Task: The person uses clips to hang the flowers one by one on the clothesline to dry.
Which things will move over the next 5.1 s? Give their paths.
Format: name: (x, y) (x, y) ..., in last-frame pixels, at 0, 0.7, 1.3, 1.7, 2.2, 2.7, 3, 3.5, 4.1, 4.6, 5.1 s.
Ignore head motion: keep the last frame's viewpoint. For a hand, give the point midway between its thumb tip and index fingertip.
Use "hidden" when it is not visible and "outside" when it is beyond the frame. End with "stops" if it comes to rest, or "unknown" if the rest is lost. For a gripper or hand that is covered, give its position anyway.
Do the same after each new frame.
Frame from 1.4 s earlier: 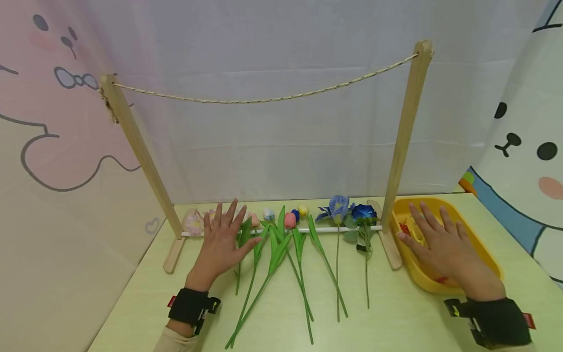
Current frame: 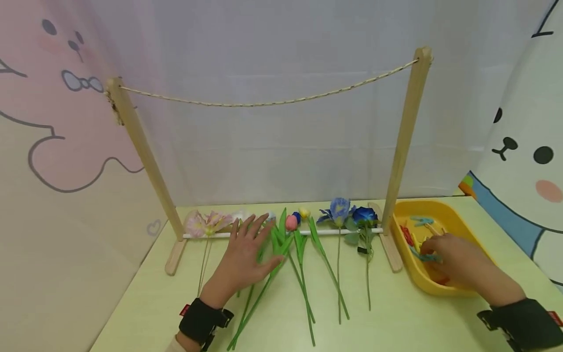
light blue clothespin: (426, 257) (435, 250) (379, 251) (350, 254) (336, 258) (334, 258) (334, 260) (327, 263) (316, 264) (313, 254) (316, 243)
dark blue rose with leaves: (366, 237) (366, 237) (366, 237) (366, 237) (366, 237) (366, 237) (366, 237) (366, 237) (365, 234) (364, 219) (367, 217)
left hand: (279, 238) (299, 260) (317, 266) (327, 265) (332, 265) (326, 258) (327, 260) (320, 264) (311, 265) (306, 254) (308, 242)
right hand: (421, 263) (425, 252) (376, 248) (349, 252) (339, 256) (341, 259) (341, 261) (356, 266) (366, 269) (354, 239) (366, 197)

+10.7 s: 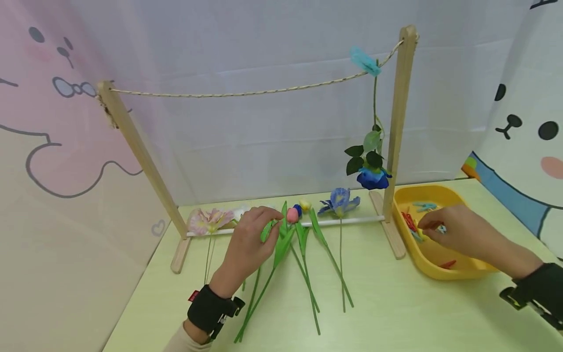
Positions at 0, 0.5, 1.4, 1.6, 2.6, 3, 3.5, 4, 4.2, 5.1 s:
red clothespin: (448, 264) (443, 263) (435, 261) (436, 261) (391, 234) (363, 241) (337, 242) (329, 245) (328, 243) (318, 242)
left hand: (281, 223) (284, 236) (289, 248) (289, 248) (300, 253) (310, 255) (324, 257) (325, 253) (322, 250) (314, 242)
right hand: (421, 233) (429, 261) (429, 263) (431, 263) (388, 239) (360, 238) (341, 236) (336, 239) (336, 239) (342, 250)

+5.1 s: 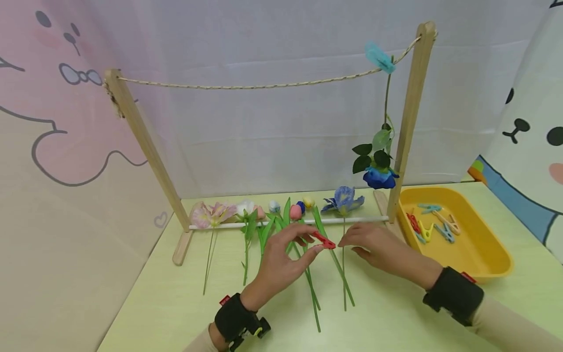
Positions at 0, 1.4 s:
red clothespin: (324, 241) (311, 195)
light blue iris flower: (344, 218) (356, 221)
left hand: (319, 240) (307, 198)
right hand: (346, 249) (343, 208)

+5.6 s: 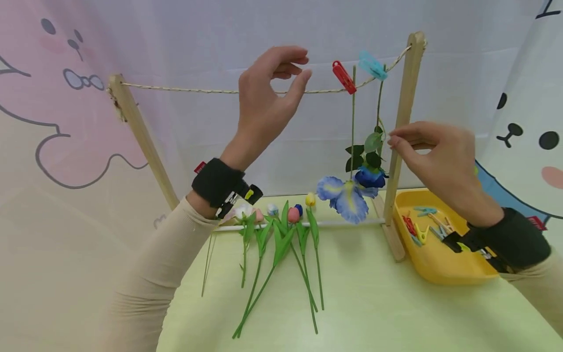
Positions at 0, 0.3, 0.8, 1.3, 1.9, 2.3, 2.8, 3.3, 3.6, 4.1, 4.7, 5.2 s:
yellow clothespin: (422, 235) (422, 235) (422, 235) (422, 235) (419, 229) (421, 228) (427, 223) (398, 237) (357, 255) (331, 267) (317, 257) (305, 248)

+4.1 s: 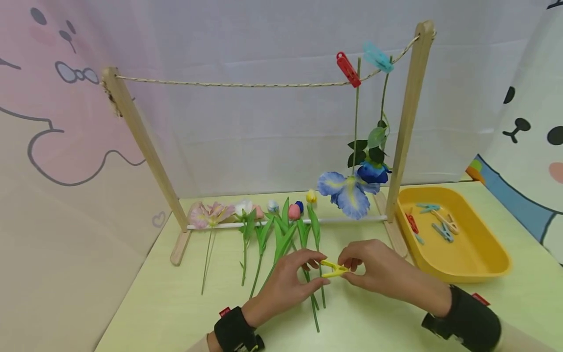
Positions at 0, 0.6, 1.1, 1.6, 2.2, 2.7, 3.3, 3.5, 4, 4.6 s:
yellow clothespin: (334, 269) (320, 257) (306, 248) (301, 247) (284, 228) (283, 221) (291, 195) (293, 175) (311, 112) (320, 69)
yellow tulip: (317, 240) (317, 240) (317, 238) (319, 236) (328, 238) (313, 235) (319, 208) (322, 196) (328, 171) (330, 153)
left hand: (327, 271) (313, 258) (301, 247) (297, 247) (277, 230) (275, 222) (282, 196) (284, 174) (297, 108) (308, 58)
right hand: (340, 273) (331, 262) (324, 263) (321, 261) (315, 259) (307, 245) (310, 199) (317, 182) (326, 153) (328, 130)

